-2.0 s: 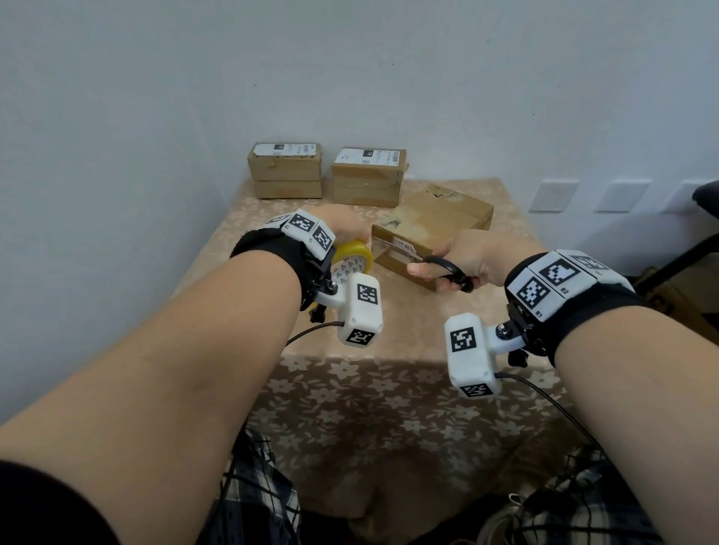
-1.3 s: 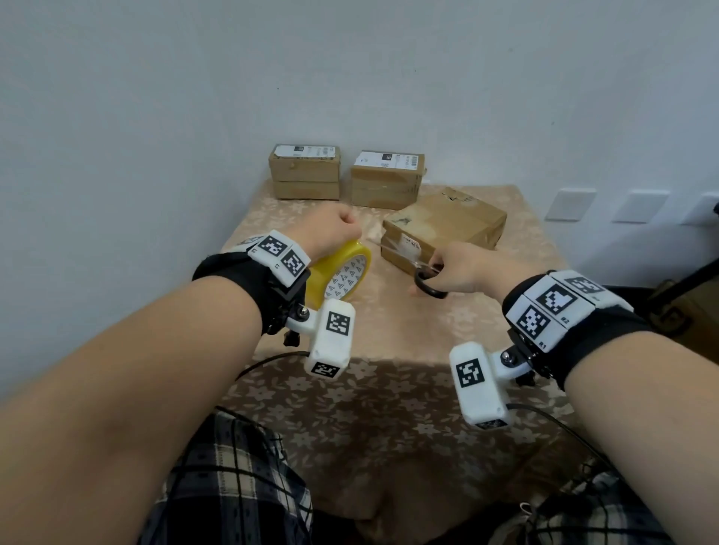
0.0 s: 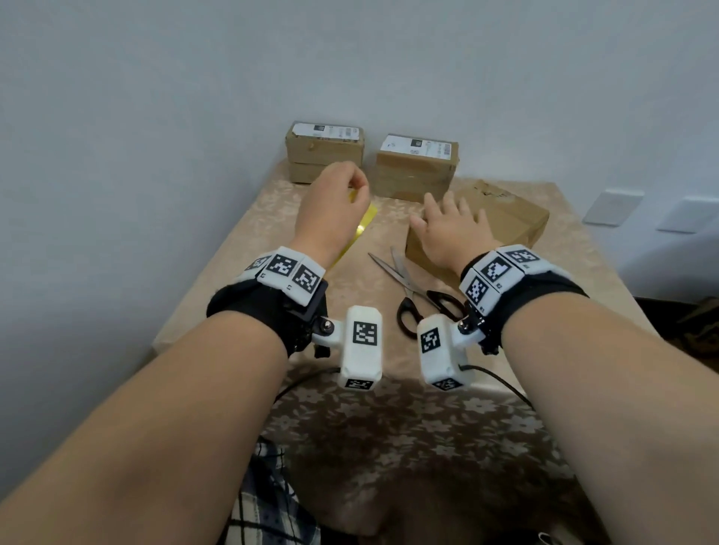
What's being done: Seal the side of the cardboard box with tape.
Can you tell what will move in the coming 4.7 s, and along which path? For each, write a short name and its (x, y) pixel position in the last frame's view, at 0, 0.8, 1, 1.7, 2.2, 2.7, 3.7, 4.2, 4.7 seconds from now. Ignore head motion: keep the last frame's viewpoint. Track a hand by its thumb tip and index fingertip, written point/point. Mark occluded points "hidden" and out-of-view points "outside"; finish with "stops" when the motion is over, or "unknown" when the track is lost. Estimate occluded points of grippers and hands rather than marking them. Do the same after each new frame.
yellow tape roll: (357, 228) (354, 247) (357, 251) (391, 263) (400, 260) (396, 263) (282, 236) (311, 249) (311, 249)
brown cardboard box: (481, 228) (480, 229) (483, 231) (488, 247) (488, 247) (488, 247) (483, 232) stops
left hand: (361, 183)/(364, 189) (367, 195)/(370, 201) (373, 202)/(376, 207) (414, 215)/(415, 216) (427, 215)/(420, 220) (425, 210)/(416, 223) (355, 230)/(341, 209) (437, 240)/(428, 210) (473, 246)/(475, 244)
right hand: (416, 218)/(427, 195) (444, 245)/(440, 221) (451, 242)/(442, 220) (416, 212)/(419, 215) (430, 202)/(434, 208) (424, 214)/(425, 206) (426, 252)/(474, 224) (537, 257)/(504, 220) (480, 238)/(470, 234)

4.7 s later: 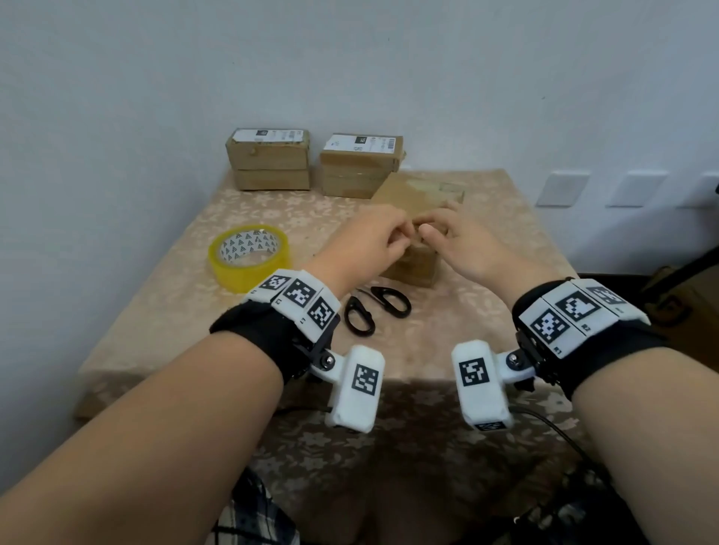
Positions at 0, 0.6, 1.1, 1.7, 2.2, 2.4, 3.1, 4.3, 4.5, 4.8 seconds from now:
yellow tape roll: (249, 256) (249, 256) (249, 256) (249, 256) (249, 256) (249, 256) (249, 256) (314, 206) (319, 213) (320, 224)
brown cardboard box: (418, 225) (401, 224) (405, 225) (406, 226) (404, 225) (405, 223) (431, 223) (419, 220) stops
left hand: (409, 237)/(413, 235) (399, 238)/(402, 231) (408, 225)/(404, 230) (408, 224)/(402, 233) (391, 226)/(390, 215) (383, 225)/(379, 216) (382, 239)/(352, 190) (315, 209)/(315, 215) (322, 212)/(318, 220) (332, 180)/(304, 210)
right hand: (418, 228)/(411, 225) (407, 230)/(419, 242) (434, 226)/(419, 226) (424, 223)/(420, 210) (415, 258)/(408, 211) (410, 260)/(409, 210) (411, 244)/(415, 212) (349, 169)/(356, 215) (343, 207)/(355, 216) (368, 184)/(372, 195)

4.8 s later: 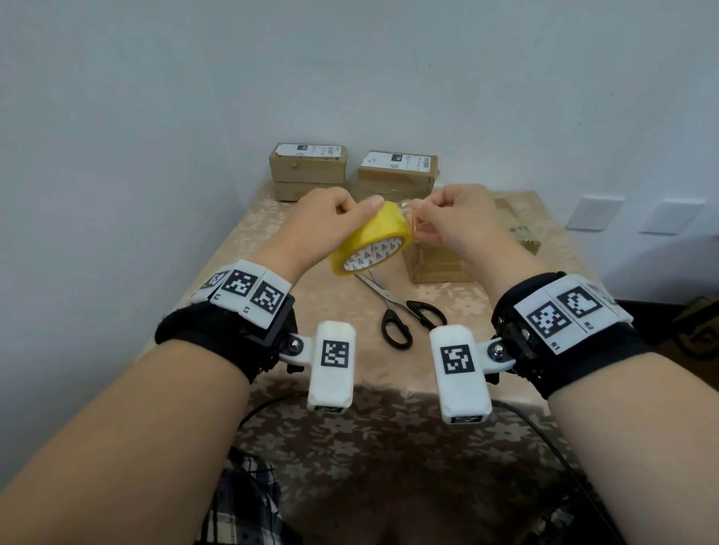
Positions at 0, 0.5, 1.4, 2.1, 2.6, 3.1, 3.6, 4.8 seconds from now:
yellow tape roll: (370, 239) (370, 237) (348, 233) (377, 239) (368, 251) (362, 266) (361, 270) (368, 260)
left hand: (381, 198)/(352, 225) (386, 188)/(367, 209) (408, 210)/(394, 221) (388, 208)/(358, 233) (386, 211)/(369, 217) (375, 235)/(362, 242) (390, 230)/(372, 239) (400, 222)/(377, 235)
right hand: (412, 202)/(418, 214) (440, 200)/(452, 216) (453, 221)/(468, 214) (403, 250)/(420, 211) (424, 256)/(432, 212) (442, 220)/(443, 215) (425, 237)/(447, 217) (430, 238)/(442, 226)

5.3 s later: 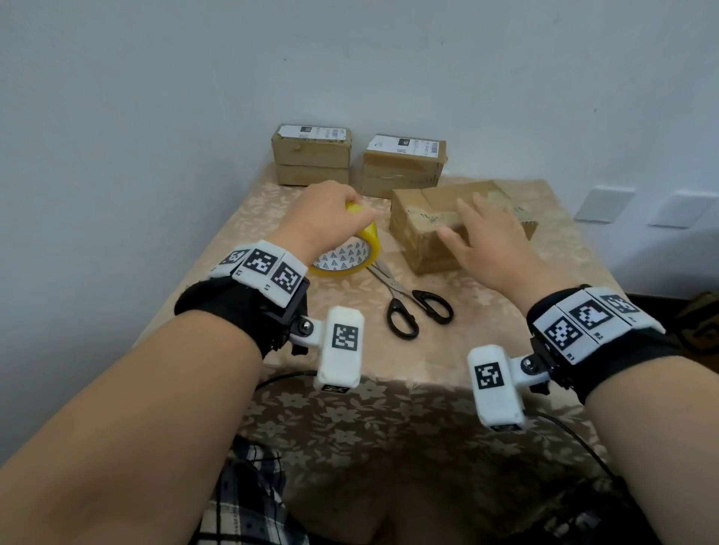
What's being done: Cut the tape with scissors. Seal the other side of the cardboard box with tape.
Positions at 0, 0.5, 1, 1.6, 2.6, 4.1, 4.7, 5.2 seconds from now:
yellow tape roll: (344, 247) (344, 245) (340, 259) (343, 256) (350, 261) (338, 271) (354, 269) (339, 255)
black-handled scissors: (403, 297) (409, 290) (485, 309) (413, 287) (420, 291) (454, 283) (459, 299) (397, 294)
left hand: (372, 210)/(354, 225) (367, 215)/(355, 227) (355, 218)/(353, 225) (366, 207)/(347, 228) (373, 239)/(360, 241) (370, 242)/(369, 246) (374, 252)/(370, 247) (372, 227)/(365, 231)
right hand: (442, 225)/(454, 206) (415, 302)/(419, 283) (447, 312)/(481, 330) (387, 276)/(410, 305) (383, 281)/(409, 305) (410, 288)/(441, 293) (455, 313)/(485, 321) (415, 292)/(426, 285)

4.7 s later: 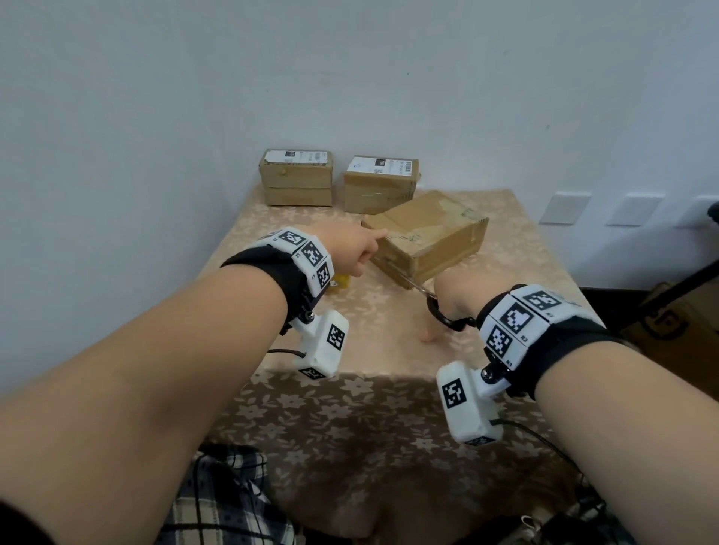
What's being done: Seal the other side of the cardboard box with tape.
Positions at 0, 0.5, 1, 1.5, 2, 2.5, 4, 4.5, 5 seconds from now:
yellow tape roll: (339, 280) (325, 268) (325, 265) (327, 266) (332, 267) (348, 267) (378, 260) (372, 253) (362, 259)
black-handled scissors: (435, 301) (380, 300) (387, 303) stops
brown cardboard box: (426, 236) (426, 236) (421, 238) (424, 236) (431, 244) (453, 250) (442, 247) stops
left hand: (356, 263)/(352, 259) (353, 242)/(347, 245) (336, 220)/(335, 229) (340, 221)/(338, 232) (345, 219)/(344, 226) (359, 217)/(358, 222) (408, 236)/(402, 212) (398, 242)/(393, 222) (391, 230)/(389, 224)
right hand: (431, 314)/(457, 319) (394, 297)/(404, 290) (391, 240)/(398, 224) (384, 233)/(403, 213) (417, 274)/(431, 235) (414, 264)/(444, 237) (437, 193)/(448, 207) (438, 202)/(451, 214) (417, 206)/(440, 208)

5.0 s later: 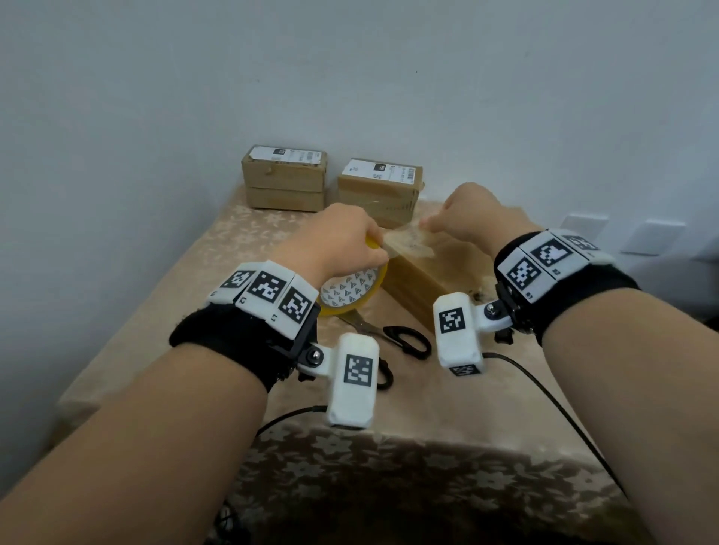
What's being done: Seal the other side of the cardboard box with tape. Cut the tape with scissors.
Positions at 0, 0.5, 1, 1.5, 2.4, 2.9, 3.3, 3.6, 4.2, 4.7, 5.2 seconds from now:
yellow tape roll: (349, 281) (356, 288) (352, 274) (334, 277) (349, 272) (356, 275) (347, 278) (335, 272) (342, 268) (332, 283) (324, 291)
black-handled scissors: (382, 336) (382, 336) (382, 336) (382, 336) (382, 336) (382, 336) (382, 336) (382, 336) (385, 328) (463, 344) (414, 314)
brown cardboard box: (438, 270) (438, 270) (470, 285) (475, 286) (477, 278) (478, 281) (474, 296) (454, 290) (457, 277) stops
left hand: (387, 249)/(384, 241) (393, 254)/(392, 247) (380, 264)/(365, 219) (360, 265)/(365, 232) (378, 267)/(377, 228) (383, 272)/(384, 231) (375, 269)/(376, 229) (361, 261)/(358, 225) (360, 253)/(357, 213) (352, 265)/(353, 230) (357, 242)/(340, 241)
right hand: (419, 221)/(446, 225) (422, 234)/(449, 207) (401, 271)/(402, 229) (422, 269)/(424, 227) (408, 252)/(425, 232) (413, 253)/(427, 237) (419, 275)/(425, 266) (395, 249)/(406, 250) (398, 329)/(391, 308) (434, 369)/(481, 362) (376, 303)/(407, 331)

